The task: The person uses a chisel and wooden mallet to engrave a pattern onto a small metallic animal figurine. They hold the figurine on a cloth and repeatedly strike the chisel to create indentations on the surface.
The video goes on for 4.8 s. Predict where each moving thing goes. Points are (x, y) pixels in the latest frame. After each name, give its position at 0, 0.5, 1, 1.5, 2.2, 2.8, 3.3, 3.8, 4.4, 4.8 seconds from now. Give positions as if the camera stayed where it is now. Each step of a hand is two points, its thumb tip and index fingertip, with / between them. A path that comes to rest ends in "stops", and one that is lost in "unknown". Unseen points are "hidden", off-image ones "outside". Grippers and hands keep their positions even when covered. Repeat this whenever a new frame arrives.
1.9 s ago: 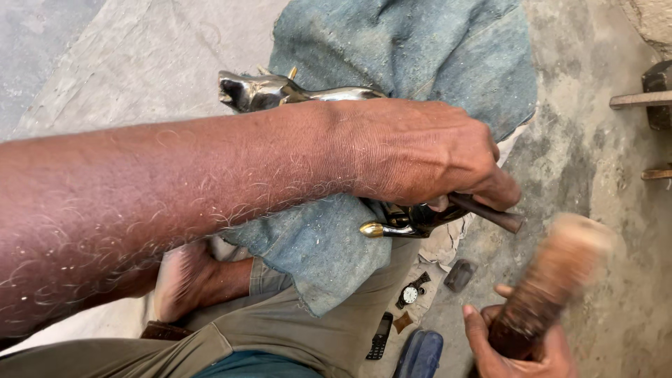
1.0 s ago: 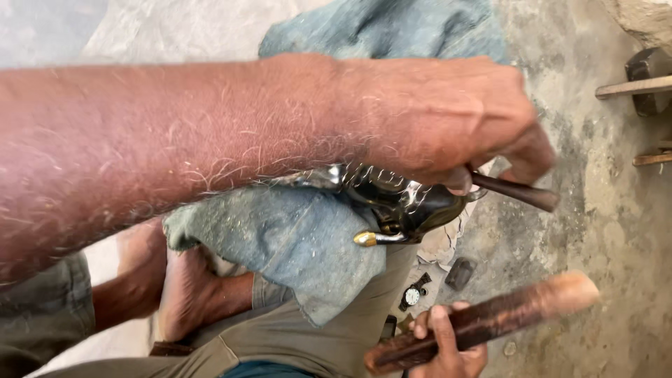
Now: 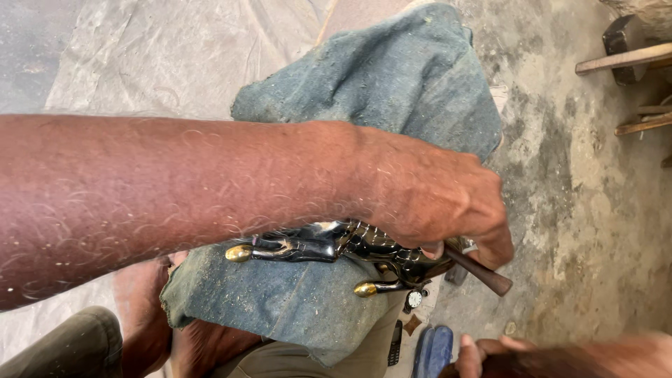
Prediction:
metal chisel: (472, 267) (469, 247) (456, 221) (445, 201) (426, 192) (420, 165) (354, 115) (260, 154) (206, 276) (194, 346)
wooden mallet stick: (567, 363) (550, 340) (526, 265) (522, 243) (579, 298) (397, 304) (347, 329) (286, 331) stops
metallic bull figurine: (352, 239) (352, 239) (352, 239) (352, 239) (352, 239) (352, 239) (352, 239) (353, 230) (339, 279) (313, 328)
left hand: (443, 254)/(494, 258) (438, 241)/(482, 242) (425, 223)/(469, 210) (421, 194)/(466, 178) (406, 212)/(439, 176) (419, 197)/(421, 156) (359, 140)/(358, 119) (278, 150)/(271, 175) (210, 301)/(203, 282) (200, 366)/(200, 343)
right hand: (469, 340)/(484, 345) (466, 317)/(476, 325) (463, 305)/(473, 302) (479, 282)/(491, 282) (518, 255)/(536, 237) (372, 322)/(378, 303) (347, 347)/(367, 304) (372, 260)/(373, 242) (406, 270)/(413, 242) (389, 297)/(399, 260)

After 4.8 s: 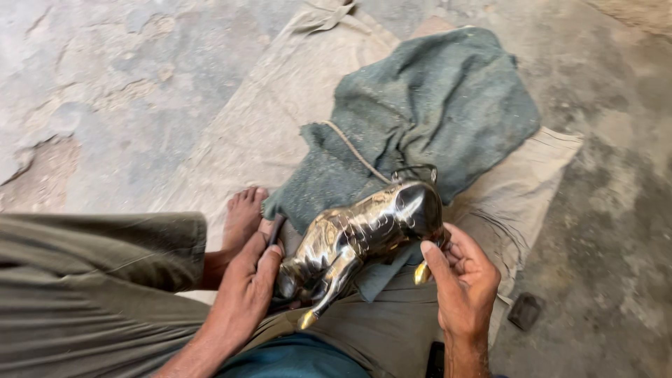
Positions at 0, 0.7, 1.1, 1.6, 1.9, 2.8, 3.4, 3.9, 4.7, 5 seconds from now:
metal chisel: (274, 233) (359, 128) (365, 155) (340, 164) (332, 257) (248, 158) (273, 143) outside (356, 81) (395, 85)
metallic bull figurine: (359, 236) (427, 144) (428, 144) (441, 140) (417, 145) (419, 142) (418, 144) (419, 146) (410, 146) (410, 146)
thin beige rope: (355, 152) (355, 152) (370, 151) (355, 172) (311, 172) (277, 178) (293, 173) (314, 168) stops
left hand: (275, 244)/(277, 239) (371, 138)/(370, 144) (394, 182)/(396, 151) (357, 196)/(357, 187) (316, 265)/(323, 261) (264, 185)/(276, 182) (301, 160)/(297, 152) (336, 44)/(363, 23) (346, 96)/(355, 93) (395, 89)/(389, 97)
right hand: (429, 247)/(442, 220) (488, 142)/(510, 111) (464, 190)/(461, 191) (435, 195)/(423, 204) (399, 193)/(392, 204) (391, 185)/(394, 199) (387, 184)/(392, 186) (390, 202)/(390, 207) (422, 214)/(423, 216) (437, 211)/(484, 207)

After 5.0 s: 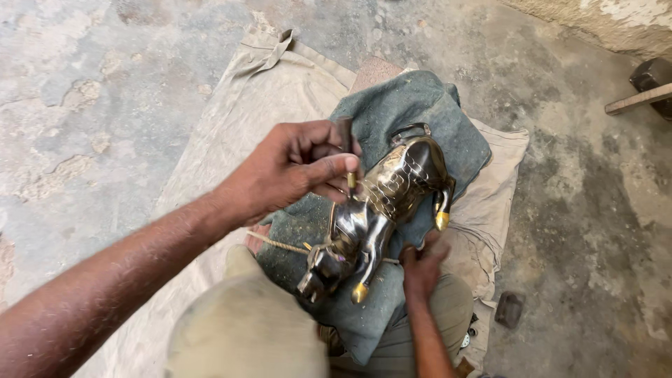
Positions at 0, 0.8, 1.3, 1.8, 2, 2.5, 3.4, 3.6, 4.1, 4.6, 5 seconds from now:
metal chisel: (348, 155) (393, 176) (377, 162) (416, 193) (411, 196) (385, 182) (397, 188) (398, 191) (391, 185) (424, 227) (424, 253)
wooden mallet stick: hidden (448, 333) (574, 319) (633, 317) (669, 253) outside (607, 222) (596, 242) (618, 136) (600, 311) (574, 343)
left hand: (348, 160)/(343, 167) (376, 203)/(393, 177) (371, 192)/(381, 174) (390, 219)/(430, 179) (391, 217)/(437, 185) (377, 211)/(386, 166) (383, 211)/(405, 174) (385, 215)/(407, 178) (384, 213)/(393, 176) (393, 239)/(437, 210) (400, 233)/(454, 239)
right hand: (411, 238)/(454, 225) (410, 340)/(423, 330) (490, 316)/(510, 282) (550, 325)/(574, 306) (594, 310)/(613, 284) (663, 261)/(667, 213) (618, 299)/(623, 271) (608, 306)/(624, 288) (660, 269)/(612, 218) (605, 341)/(602, 311) (548, 346)/(573, 336)

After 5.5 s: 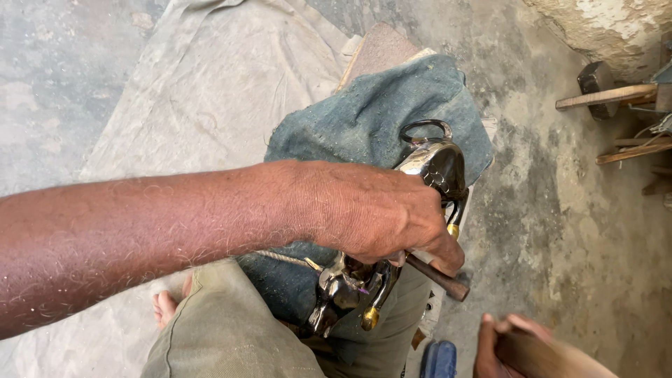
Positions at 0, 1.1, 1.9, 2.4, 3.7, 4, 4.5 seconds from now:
metal chisel: (433, 274) (442, 248) (431, 228) (399, 187) (413, 183) (451, 210) (454, 227)
wooden mallet stick: (546, 357) (531, 331) (597, 347) (568, 145) (584, 120) (582, 310) (542, 297)
left hand: (409, 247)/(463, 268) (409, 258)/(476, 241) (409, 251)/(453, 223) (391, 220)/(401, 178) (410, 219)/(427, 174) (425, 230)/(466, 196) (420, 240)/(472, 221)
right hand: (495, 317)/(509, 323) (477, 349)/(498, 338) (509, 332)/(525, 340) (535, 242)/(544, 198) (557, 254)/(572, 218) (521, 316)/(545, 290) (454, 332)/(477, 316)

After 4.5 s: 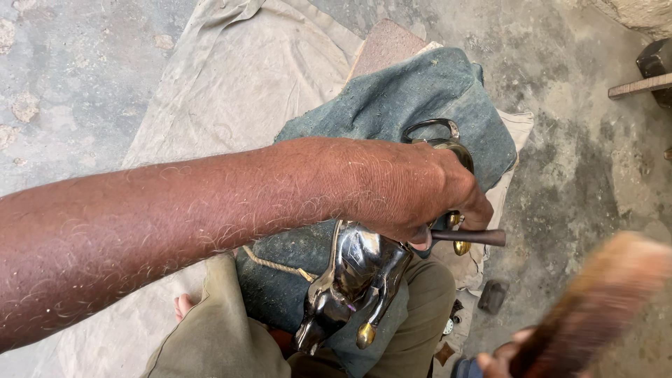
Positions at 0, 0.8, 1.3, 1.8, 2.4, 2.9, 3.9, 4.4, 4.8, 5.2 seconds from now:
metal chisel: (464, 236) (448, 247) (437, 197) (436, 202) (399, 190) (398, 182) (421, 180) (409, 184) (425, 187) (460, 225)
wooden mallet stick: (588, 315) (513, 314) (615, 285) (574, 249) (623, 107) outside (561, 185) (561, 139) (579, 175) (603, 264)
left hand: (425, 250)/(485, 229) (425, 245)/(465, 241) (413, 227)/(441, 181) (408, 230)/(439, 181) (395, 228)/(400, 176) (402, 219)/(389, 191) (411, 219)/(409, 192) (406, 223)/(395, 193) (411, 229)/(417, 189) (428, 249)/(464, 214)
right hand: (482, 350)/(509, 334) (482, 353)/(498, 346) (545, 337)/(580, 298) (568, 290)/(596, 264) (600, 230)/(621, 213) (612, 252)/(631, 224) (577, 231)/(578, 177) (585, 226)/(584, 180) (572, 257)/(573, 208) (542, 312)/(576, 276)

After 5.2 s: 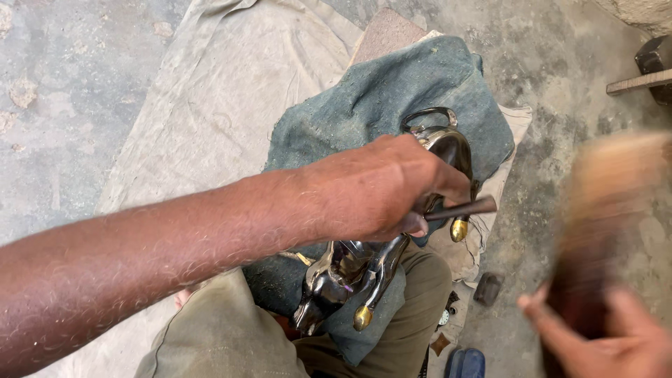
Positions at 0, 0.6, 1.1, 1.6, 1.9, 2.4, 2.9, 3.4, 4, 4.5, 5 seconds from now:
metal chisel: (457, 211) (457, 243) (454, 254) (464, 197) (405, 184) (402, 188) (432, 187) (428, 198) (443, 213) (454, 251) (445, 273)
wooden mallet stick: (596, 252) (529, 304) (576, 354) outside (629, 362) outside (591, 216) (607, 210) (669, 330) (622, 336) (511, 330)
left hand: (426, 235)/(462, 201) (420, 254)/(481, 239) (417, 259)/(478, 249) (438, 226)/(459, 196) (405, 222)/(385, 195) (403, 222)/(383, 191) (417, 222)/(432, 168) (412, 229)/(428, 182) (423, 244)/(453, 198) (421, 262)/(475, 241) (417, 268)/(485, 268)
right hand: (536, 300)/(570, 264) (474, 340)/(498, 325) (482, 336)/(508, 336) (530, 336)/(539, 337) (555, 326)/(601, 292) (630, 274)/(637, 223) (610, 285)/(613, 240) (608, 283)/(643, 240) (551, 325)/(577, 289) (496, 354)/(523, 350) (492, 344)/(515, 345)

